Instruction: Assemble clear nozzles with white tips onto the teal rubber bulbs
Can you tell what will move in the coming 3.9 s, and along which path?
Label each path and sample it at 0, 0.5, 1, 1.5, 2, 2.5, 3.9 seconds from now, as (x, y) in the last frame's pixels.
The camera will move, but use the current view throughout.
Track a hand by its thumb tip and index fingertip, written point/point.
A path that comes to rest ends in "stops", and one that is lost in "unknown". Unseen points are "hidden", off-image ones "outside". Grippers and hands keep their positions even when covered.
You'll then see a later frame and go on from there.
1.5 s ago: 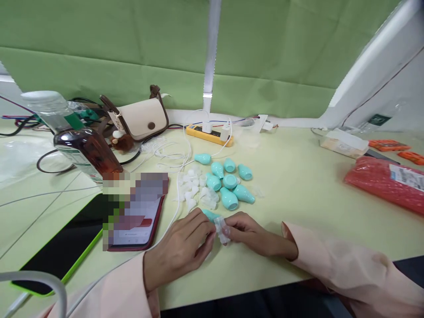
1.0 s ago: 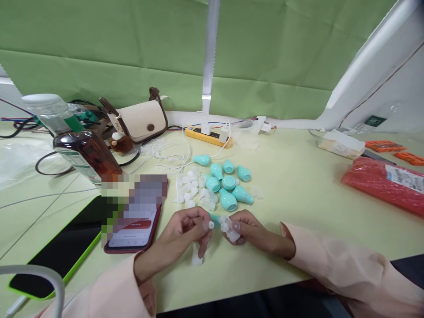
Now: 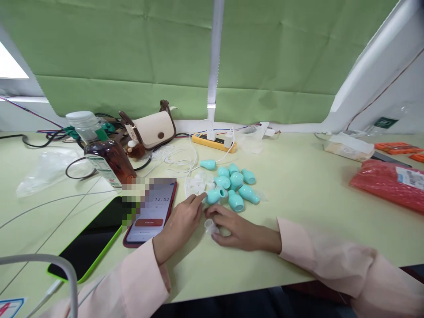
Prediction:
teal rubber bulb: (215, 196) (215, 185) stops
teal rubber bulb: (236, 201) (245, 191) stops
teal rubber bulb: (249, 193) (257, 189) (260, 193) (258, 189) stops
teal rubber bulb: (248, 176) (256, 176) (259, 172) (252, 161) stops
clear plastic nozzle: (211, 227) (219, 206) (225, 200) (227, 208) (228, 209) (225, 211) (227, 216)
left hand: (199, 204)/(208, 197) (208, 217)/(213, 211) (207, 198)/(206, 200) (214, 212)/(215, 198) (204, 208)/(211, 205) (204, 204)/(207, 199) (224, 218)/(226, 211)
right hand: (213, 236)/(213, 232) (218, 212)/(221, 209) (222, 204)/(219, 193) (223, 211)/(221, 206) (223, 209)/(215, 201) (222, 216)/(216, 205) (229, 221)/(224, 209)

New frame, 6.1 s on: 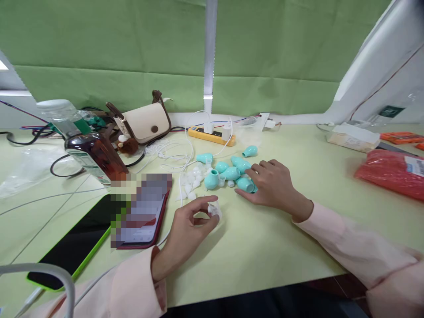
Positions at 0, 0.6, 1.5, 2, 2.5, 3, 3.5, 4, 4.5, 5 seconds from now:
teal rubber bulb: (246, 185) (238, 207) (236, 208) (237, 211) (238, 212) (238, 213) (239, 218) (228, 222) (223, 233) (199, 237)
clear plastic nozzle: (214, 210) (213, 208) (213, 211) (212, 212) (212, 214) (214, 218) (216, 222) (212, 208) (213, 215) (202, 209)
left hand: (219, 216)/(217, 200) (212, 200)/(211, 207) (215, 206)/(216, 207) (219, 211)/(219, 207) (220, 217)/(219, 208) (219, 225)/(223, 212) (219, 230)/(228, 217) (219, 214)/(217, 206) (220, 217)/(228, 213) (212, 217)/(214, 214)
right hand: (239, 188)/(248, 180) (246, 220)/(238, 200) (250, 214)/(237, 213) (245, 222)/(237, 209) (246, 230)/(232, 202) (242, 211)/(230, 207) (237, 202)/(239, 226) (231, 231)/(220, 219) (233, 236)/(227, 212) (274, 194)/(265, 185)

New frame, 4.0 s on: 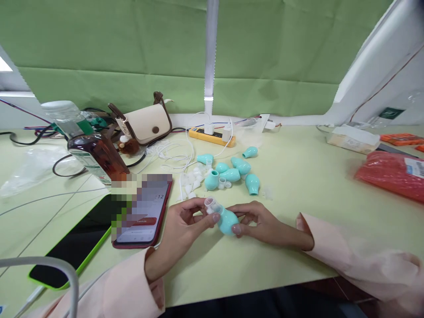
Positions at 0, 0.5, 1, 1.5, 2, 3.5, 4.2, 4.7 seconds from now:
teal rubber bulb: (228, 222) (224, 233) (200, 236) (204, 232) (202, 230) (204, 229) (206, 234) (210, 238)
clear plastic nozzle: (213, 208) (214, 215) (203, 209) (209, 210) (209, 211) (216, 218) (219, 224) (223, 230)
clear plastic nozzle: (225, 185) (225, 185) (225, 185) (225, 185) (222, 185) (214, 194) stops
clear plastic nozzle: (268, 192) (268, 192) (268, 191) (256, 195) hidden hidden hidden (239, 193)
white cone tip: hidden hidden hidden hidden hidden (231, 208) (229, 219) (233, 226)
left hand: (219, 214)/(217, 206) (220, 217)/(228, 213) (213, 216)/(214, 214) (219, 214)/(221, 217) (218, 216)/(213, 219) (223, 222)/(215, 238) (228, 230)/(218, 245) (231, 234)/(221, 248)
right hand: (231, 231)/(221, 219) (233, 236)/(227, 212) (274, 194)/(265, 186) (254, 203)/(255, 197) (231, 187)/(227, 185) (233, 203)/(237, 204) (235, 221)/(228, 219) (240, 232)/(232, 225)

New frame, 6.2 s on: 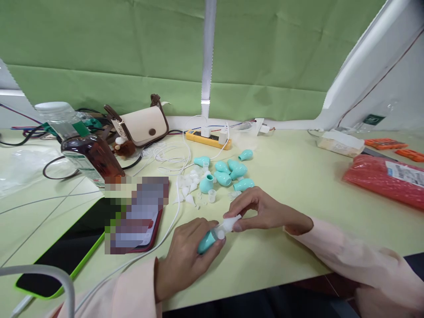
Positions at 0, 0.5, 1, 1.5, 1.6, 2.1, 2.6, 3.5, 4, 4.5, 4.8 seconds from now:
teal rubber bulb: (207, 241) (203, 236) (203, 237) (259, 164) (270, 155) (267, 163) stops
clear plastic nozzle: (220, 231) (219, 229) (219, 228) (272, 151) (280, 143) (273, 154) stops
clear plastic nozzle: (211, 196) (211, 196) (211, 196) (211, 196) (211, 196) (211, 196) (211, 196) (222, 197) (228, 207) (222, 219) (224, 220)
white cone tip: (230, 223) (231, 222) (230, 221) (278, 145) (285, 138) (276, 149) stops
left hand: (220, 239)/(221, 232) (221, 234)/(218, 230) (220, 232)/(216, 234) (213, 227)/(221, 225) (215, 232)/(222, 229) (216, 235)/(222, 233) (215, 237)/(221, 239) (190, 208)/(196, 206) (209, 211)/(212, 207) (218, 220)/(218, 214) (217, 224)/(218, 219)
right hand: (235, 233)/(224, 224) (238, 228)/(227, 219) (233, 229)/(223, 220) (281, 138)/(278, 139) (289, 133)/(287, 133) (276, 146)/(274, 148) (232, 186)/(231, 170) (220, 198)/(216, 192) (231, 214)/(227, 203) (227, 225)/(222, 208) (227, 227)/(223, 208)

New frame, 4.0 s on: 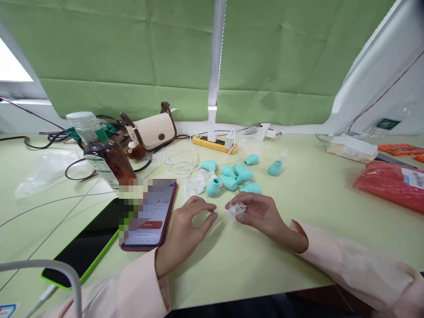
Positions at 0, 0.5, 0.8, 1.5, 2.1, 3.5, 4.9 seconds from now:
clear plastic nozzle: (236, 209) (230, 221) (231, 222) (231, 227) (230, 222) (224, 229) (221, 229)
left hand: (216, 214)/(219, 210) (225, 223)/(225, 216) (224, 226)/(225, 221) (224, 232)/(231, 228) (222, 236)/(236, 223) (232, 232)/(233, 234) (226, 224)/(233, 220)
right hand: (238, 217)/(234, 205) (234, 227)/(229, 210) (234, 229)/(230, 210) (233, 233)/(226, 215) (232, 222)/(230, 218) (233, 241)/(225, 219) (200, 206)/(196, 205)

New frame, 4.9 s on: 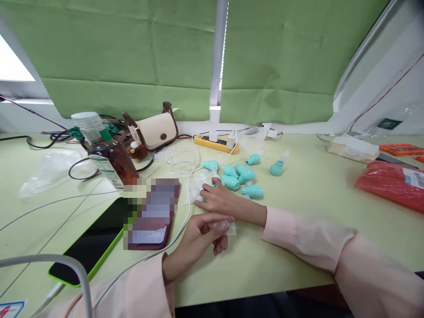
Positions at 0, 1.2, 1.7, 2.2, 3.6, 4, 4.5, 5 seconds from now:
teal rubber bulb: (209, 188) (248, 207) (250, 220) (243, 241) (235, 236) (236, 232) (214, 211) (191, 211)
clear plastic nozzle: (226, 228) (215, 215) (223, 227) (218, 240) (214, 237) (214, 235) (202, 193) (192, 188)
left hand: (231, 223)/(237, 220) (223, 220)/(219, 213) (219, 219)/(220, 241) (213, 237)/(221, 226) (214, 226)/(215, 240) (214, 228)/(215, 241) (208, 203)/(208, 198) (195, 198)/(196, 204)
right hand: (203, 205)/(199, 204) (245, 220)/(237, 202) (245, 229)/(241, 217) (238, 255)/(236, 241) (230, 229)/(236, 239) (230, 240)/(230, 229) (233, 210)/(225, 197) (204, 206)/(200, 206)

